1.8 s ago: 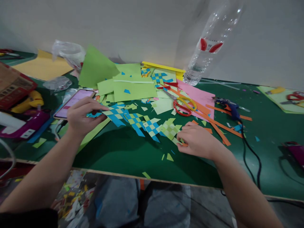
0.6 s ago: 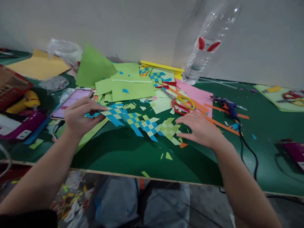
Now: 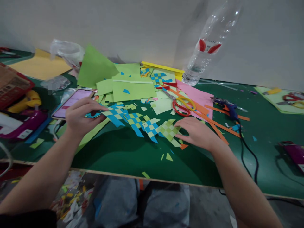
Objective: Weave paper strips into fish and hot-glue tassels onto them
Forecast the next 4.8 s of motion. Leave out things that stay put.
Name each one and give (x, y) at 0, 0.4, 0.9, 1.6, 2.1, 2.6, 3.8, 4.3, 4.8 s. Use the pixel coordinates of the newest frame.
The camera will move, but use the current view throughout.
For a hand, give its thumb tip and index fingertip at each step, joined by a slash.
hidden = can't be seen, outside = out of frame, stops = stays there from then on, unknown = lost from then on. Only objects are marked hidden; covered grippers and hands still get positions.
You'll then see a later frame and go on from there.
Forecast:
blue and green woven paper fish chain: (142, 123) (142, 122) (141, 122) (143, 123) (140, 121) (139, 120) (138, 120) (143, 130) (147, 131)
left hand: (111, 113)/(108, 110) (110, 112)/(108, 110) (110, 111)/(110, 109) (112, 112)/(111, 110) (109, 110)/(103, 105) (107, 108)/(100, 104) (104, 106)/(96, 103) (106, 112)/(104, 106) unknown
right hand: (175, 135)/(175, 128) (175, 134)/(174, 129) (175, 132)/(174, 129) (176, 138)/(173, 128) (166, 144)/(166, 129) (169, 139)/(165, 133) (173, 129)/(173, 128) (184, 126)/(182, 128) (187, 123)/(187, 115)

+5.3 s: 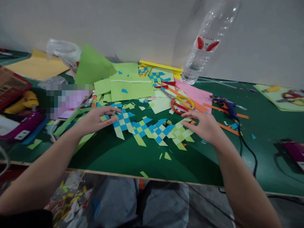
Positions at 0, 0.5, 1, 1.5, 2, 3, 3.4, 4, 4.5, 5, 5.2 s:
left hand: (117, 118)/(120, 113) (120, 121)/(122, 119) (120, 123)/(120, 122) (114, 113)/(112, 111) (115, 117)/(113, 106) (109, 108)/(110, 103) (106, 105)/(107, 103) (116, 115)/(122, 112) (111, 115)/(121, 112) (115, 114)/(120, 108) (115, 114)/(120, 112)
right hand: (182, 121)/(181, 117) (180, 120)/(178, 116) (180, 119)/(179, 123) (190, 112)/(192, 120) (190, 112)/(192, 118) (191, 112)/(193, 118) (191, 112)/(193, 118) (190, 112)/(191, 118) (190, 113)/(191, 119) (198, 107)/(202, 118) (199, 106)/(202, 117)

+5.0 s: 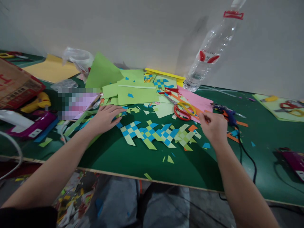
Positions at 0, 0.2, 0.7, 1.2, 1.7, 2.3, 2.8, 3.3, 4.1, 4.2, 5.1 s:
left hand: (121, 117)/(126, 112) (121, 117)/(125, 115) (123, 119)/(127, 117) (123, 119)/(127, 117) (123, 119)/(128, 117) (121, 116)/(127, 112) (118, 111)/(120, 97) (117, 111)/(117, 101) (138, 110)/(141, 106) (145, 107)/(148, 102) (159, 90)/(159, 90)
right hand: (200, 114)/(204, 125) (201, 113)/(203, 123) (203, 113)/(199, 120) (200, 115)/(206, 126) (199, 116)/(206, 126) (198, 116)/(205, 126) (198, 116)/(205, 126) (198, 116)/(204, 126) (197, 115)/(200, 124) (196, 115)/(199, 124) (195, 116)/(197, 123)

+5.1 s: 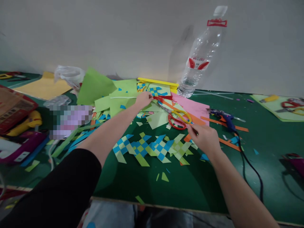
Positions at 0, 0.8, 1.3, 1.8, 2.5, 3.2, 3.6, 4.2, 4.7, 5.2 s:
light green rectangular paper sheet: (124, 104) (124, 104) (133, 102) (129, 98) (133, 84) (147, 106) stops
small yellow and orange craft piece: hidden hidden hidden hidden (141, 93) (140, 88) (139, 85) (112, 82) (117, 85) (117, 85)
left hand: (152, 98)/(152, 99) (144, 92)/(146, 92) (142, 114)/(142, 104) (128, 106)/(130, 106) (130, 90)/(132, 89) (144, 96)/(145, 92) (139, 85)/(141, 83) (129, 84)/(125, 76) (139, 91)/(139, 85) (133, 90)/(132, 90)

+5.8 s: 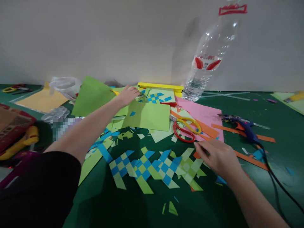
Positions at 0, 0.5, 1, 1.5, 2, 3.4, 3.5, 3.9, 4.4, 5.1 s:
bunch of red tassels: hidden hidden hidden hidden (118, 88) (114, 73) (114, 71) (118, 84) hidden hidden
large darker green paper sheet: (91, 96) (90, 84) (93, 85) (86, 88) (84, 88) (104, 97) (104, 97) (104, 97) (104, 93) (103, 81)
light green partly cut paper sheet: (120, 113) (109, 112) (114, 112) (120, 108) stops
left hand: (134, 96)/(140, 98) (116, 98)/(116, 100) (124, 101)/(120, 101) (119, 95)/(114, 93) (116, 90)/(116, 89) (110, 69)/(110, 68) (109, 65)/(109, 64) (114, 80)/(113, 79) unknown

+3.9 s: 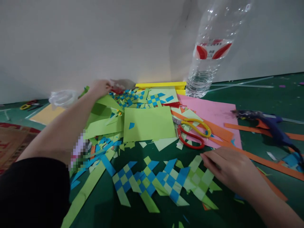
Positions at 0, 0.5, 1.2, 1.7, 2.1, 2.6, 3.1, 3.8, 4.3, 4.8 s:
light green rectangular paper sheet: (149, 124) (149, 124) (149, 124) (149, 124) (149, 124) (149, 124) (149, 127) (149, 132) (150, 133) (149, 140)
woven paper fish chain with red tassel: (145, 99) (145, 99) (145, 99) (145, 99) (145, 99) (146, 100) (145, 102) (144, 107) (146, 107) (145, 121)
pale green paper sheet: (162, 96) (162, 96) (162, 96) (162, 96) (162, 96) (162, 96) (160, 96) (156, 98) (158, 97) (152, 114)
bunch of red tassels: (115, 89) hidden hidden hidden (105, 93) stops
large darker green paper sheet: (104, 106) (100, 105) (84, 98) stops

